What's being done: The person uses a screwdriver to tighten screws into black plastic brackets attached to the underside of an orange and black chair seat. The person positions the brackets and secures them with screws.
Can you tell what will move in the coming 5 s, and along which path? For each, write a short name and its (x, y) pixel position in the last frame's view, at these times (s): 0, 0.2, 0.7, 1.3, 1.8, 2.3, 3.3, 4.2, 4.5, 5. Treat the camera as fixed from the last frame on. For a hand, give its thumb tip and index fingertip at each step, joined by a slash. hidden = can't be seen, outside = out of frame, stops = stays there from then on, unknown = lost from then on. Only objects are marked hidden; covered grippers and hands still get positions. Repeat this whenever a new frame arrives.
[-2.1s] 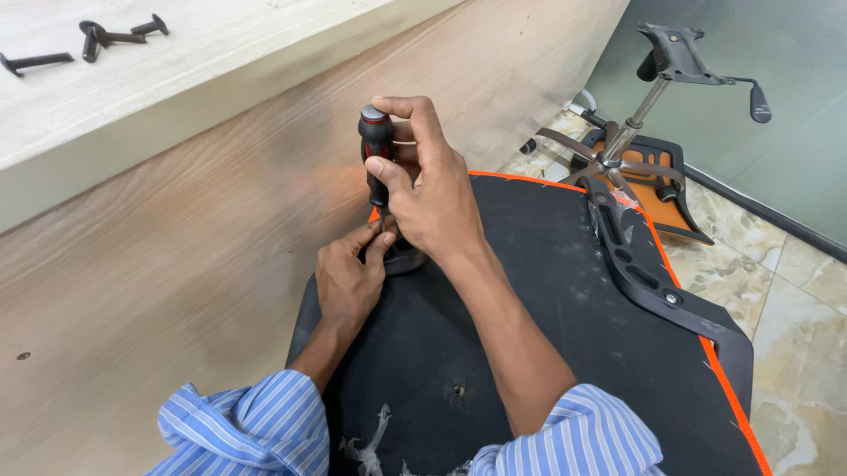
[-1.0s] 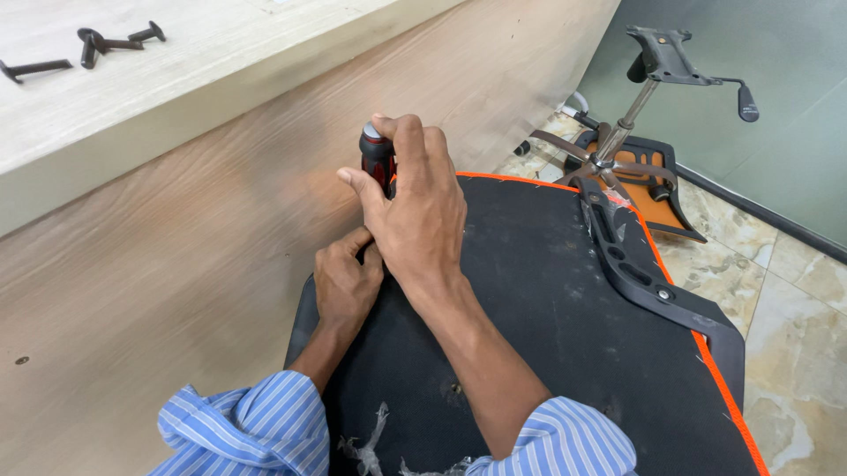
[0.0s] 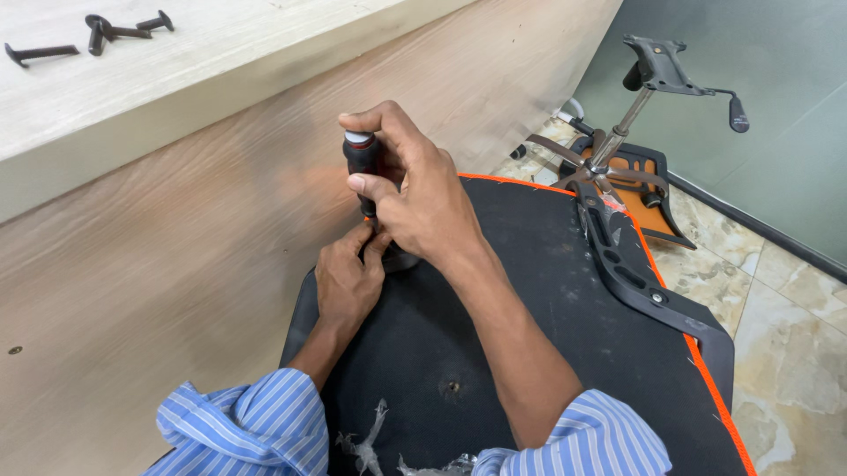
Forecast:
black and red screwdriver: (364, 176) (374, 170) (387, 161) (387, 161) (390, 164) (385, 165) (390, 160) (391, 163) (380, 163) (374, 162)
right hand: (351, 179)/(348, 126) (339, 165)/(359, 109) (368, 155)/(370, 106) (374, 162)/(390, 108) (362, 163)/(394, 116) (348, 168)/(385, 107) (371, 163)/(403, 100) (370, 155)/(398, 112) (371, 162)/(383, 104) (363, 169)/(372, 114)

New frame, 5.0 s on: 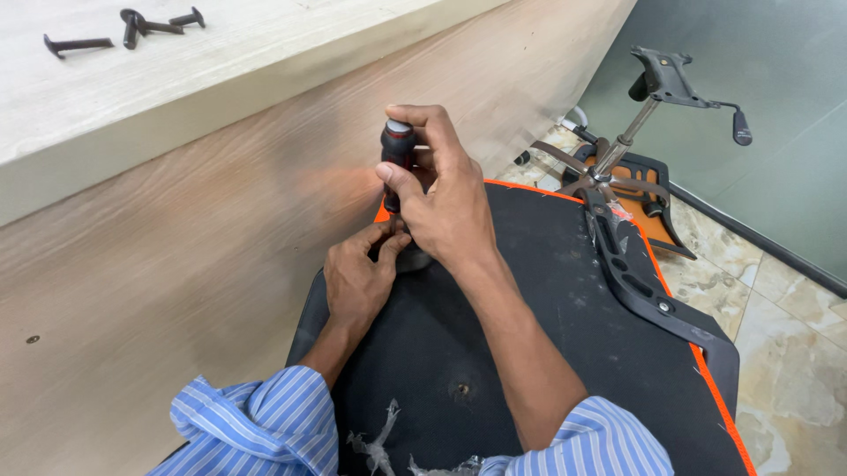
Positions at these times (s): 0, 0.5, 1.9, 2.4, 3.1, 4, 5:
black and red screwdriver: (396, 164) (400, 165) (417, 164) (418, 173) (423, 176) (406, 173) (405, 169)
left hand: (405, 237)/(399, 227) (403, 234)/(399, 222) (408, 240)/(401, 233) (406, 239)/(402, 232) (401, 242)/(401, 232) (395, 249)/(397, 239) (381, 249)/(401, 225)
right hand: (384, 170)/(397, 116) (374, 167)/(398, 110) (396, 171)/(421, 112) (377, 181)/(425, 153) (385, 190)/(423, 175) (391, 213)/(410, 191) (394, 193)/(397, 169)

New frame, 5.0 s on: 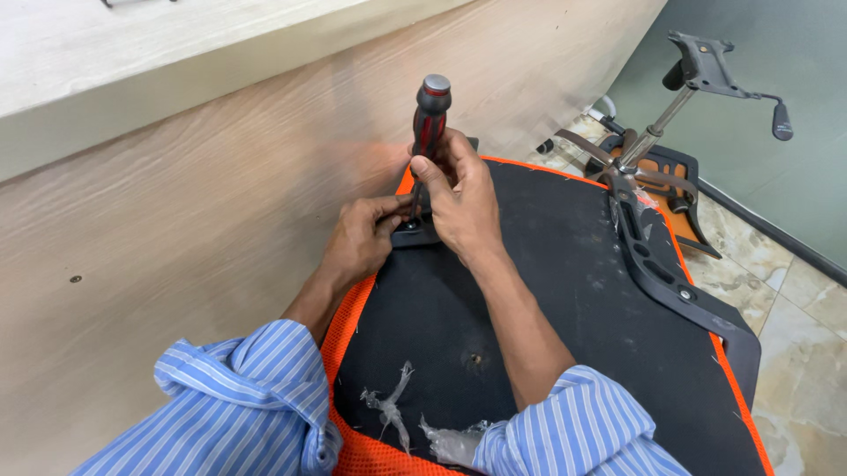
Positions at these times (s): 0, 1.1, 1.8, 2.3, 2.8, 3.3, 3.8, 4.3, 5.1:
left hand: (399, 219)/(419, 196) (396, 221)/(418, 186) (415, 207)/(418, 186) (418, 209)/(419, 195) (415, 209)/(422, 196) (417, 212)/(422, 205) stops
right hand: (416, 161)/(418, 138) (421, 164)/(430, 129) (414, 154)/(438, 124) (409, 154)/(448, 128) (409, 144)/(435, 117) (421, 150)/(431, 113) (424, 151)/(449, 112) stops

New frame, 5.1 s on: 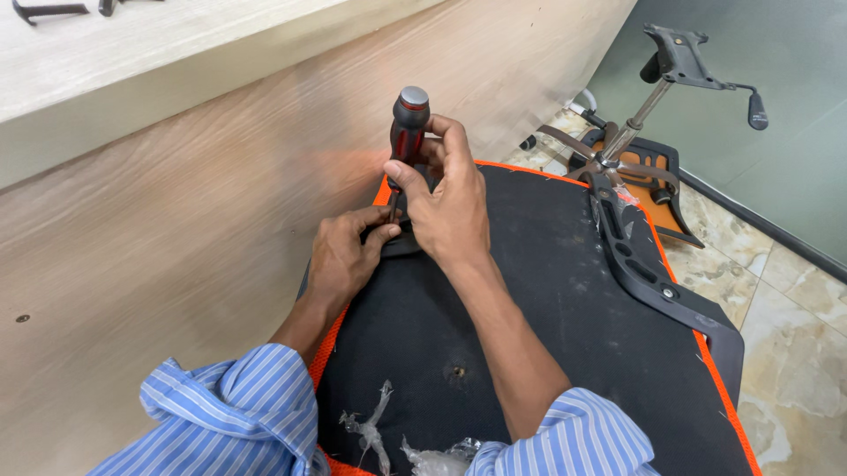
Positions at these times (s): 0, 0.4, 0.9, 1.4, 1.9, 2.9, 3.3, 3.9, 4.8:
black and red screwdriver: (405, 144) (391, 148) (416, 145) (418, 146) (394, 144) (428, 126) (410, 129) (436, 141) (419, 149)
right hand: (388, 164)/(418, 124) (366, 167)/(392, 125) (395, 159)/(420, 125) (384, 154)/(420, 135) (367, 162)/(407, 119) (408, 136)/(445, 91) (390, 140)/(434, 101) (399, 145)/(446, 112) (375, 166)/(445, 99)

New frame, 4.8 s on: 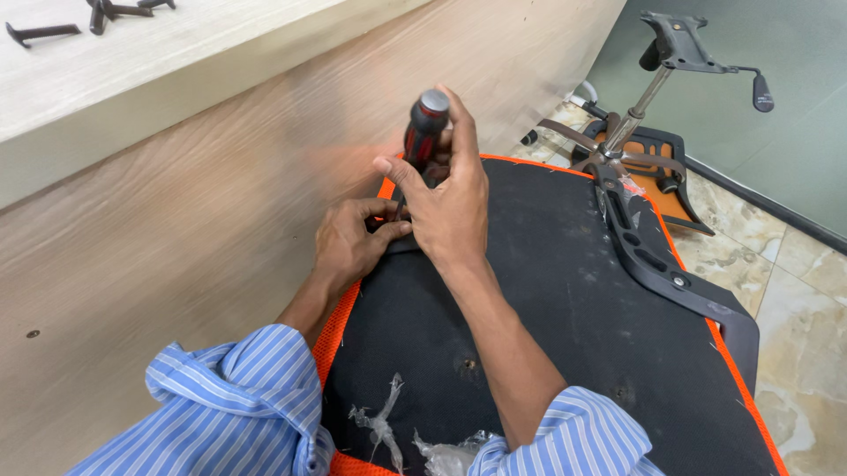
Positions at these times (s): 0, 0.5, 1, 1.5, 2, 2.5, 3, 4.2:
black and red screwdriver: (420, 147) (417, 138) (428, 138) (431, 148) (429, 135) (422, 137) (427, 144) (396, 142)
left hand: (407, 228)/(402, 214) (400, 224)/(400, 212) (414, 230)/(411, 215) (410, 227)/(399, 214) (403, 229)/(405, 217) (408, 236)/(391, 227) (402, 230)/(401, 217) (397, 228)/(397, 217)
right hand: (377, 165)/(443, 96) (379, 157)/(420, 115) (409, 151)/(435, 113) (390, 154)/(422, 124) (405, 152)/(442, 111) (404, 155)/(436, 106) (395, 158)/(437, 111) (382, 157)/(408, 95)

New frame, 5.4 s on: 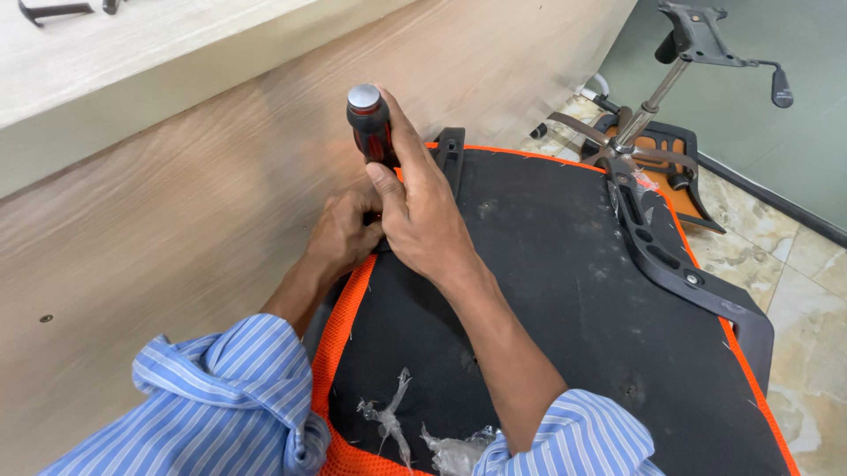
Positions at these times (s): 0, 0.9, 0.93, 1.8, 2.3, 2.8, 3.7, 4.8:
black and red screwdriver: (376, 144) (411, 140) (416, 137) (442, 126) (403, 74) (300, 17) (264, 59) (521, 168)
black screw: hidden hidden hidden hidden (224, 163) (162, 115) (16, 1) hidden
left hand: (393, 223)/(398, 211) (400, 226)/(405, 215) (403, 226)/(406, 214) (363, 191)/(365, 184) (247, 116)/(241, 98) (96, 13)/outside (18, 10)/outside (443, 177)/(441, 163)
right hand: (369, 167)/(388, 94) (398, 155)/(420, 102) (402, 152)/(426, 101) (422, 130)/(464, 88) (400, 76)/(460, 31) (291, 21)/outside (234, 68)/(293, 45) (501, 161)/(524, 149)

